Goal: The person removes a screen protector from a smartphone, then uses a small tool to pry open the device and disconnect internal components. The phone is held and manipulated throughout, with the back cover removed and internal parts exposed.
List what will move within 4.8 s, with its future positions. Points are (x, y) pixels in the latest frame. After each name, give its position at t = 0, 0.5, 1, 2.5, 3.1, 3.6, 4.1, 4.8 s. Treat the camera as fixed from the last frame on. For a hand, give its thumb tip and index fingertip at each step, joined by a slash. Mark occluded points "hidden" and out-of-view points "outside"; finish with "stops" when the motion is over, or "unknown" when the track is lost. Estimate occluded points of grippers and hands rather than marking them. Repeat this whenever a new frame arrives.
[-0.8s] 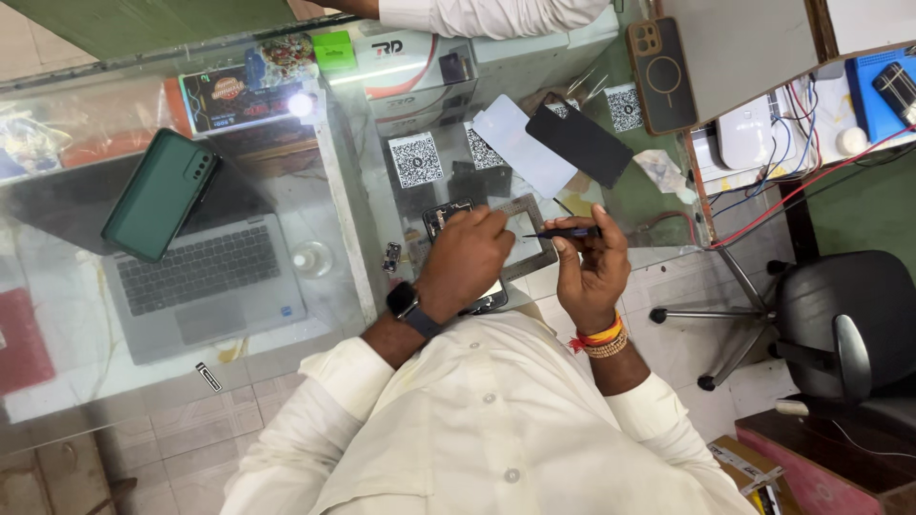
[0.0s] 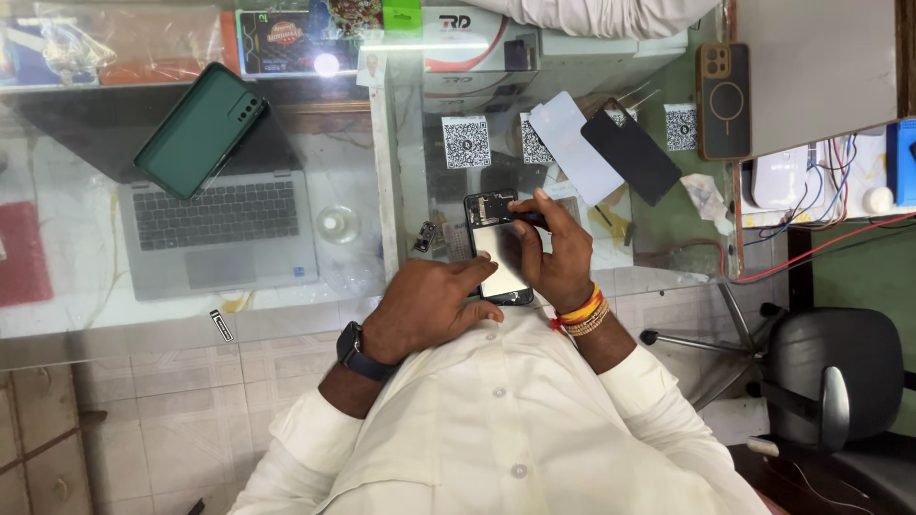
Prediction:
black and blue precision screwdriver: (525, 216) (524, 217) (503, 221) hidden (588, 229) (617, 240) stops
left hand: (501, 315)/(491, 266) (504, 319)/(486, 269) (506, 320)/(489, 268) (504, 312)/(486, 267) (519, 235)/(519, 232) (503, 223)/(518, 205) (504, 232)/(526, 214) (515, 228)/(536, 209)
right hand: (521, 219)/(538, 186) (520, 220)/(537, 188) (514, 229)/(502, 208) (501, 231)/(504, 190) (578, 234)/(613, 201) (604, 243)/(648, 215) stops

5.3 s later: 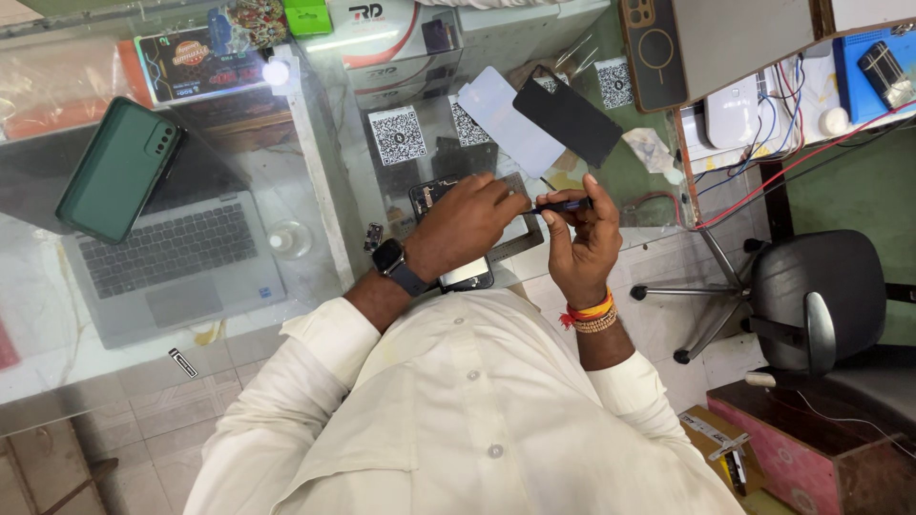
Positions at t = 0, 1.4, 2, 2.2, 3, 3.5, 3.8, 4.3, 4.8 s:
black and blue precision screwdriver: (561, 205) (551, 206) (547, 185) (514, 172) (474, 165) (466, 168) (456, 162) stops
left hand: (501, 216)/(519, 204) (483, 223)/(490, 224) (405, 195)/(402, 214) (401, 197)/(384, 168) (403, 212)/(408, 154) stops
right hand: (547, 211)/(586, 175) (543, 211)/(597, 168) (535, 192)/(584, 146) (504, 180)/(537, 136) (473, 169)/(480, 129) (456, 177)/(470, 135) (461, 171)/(452, 134) stops

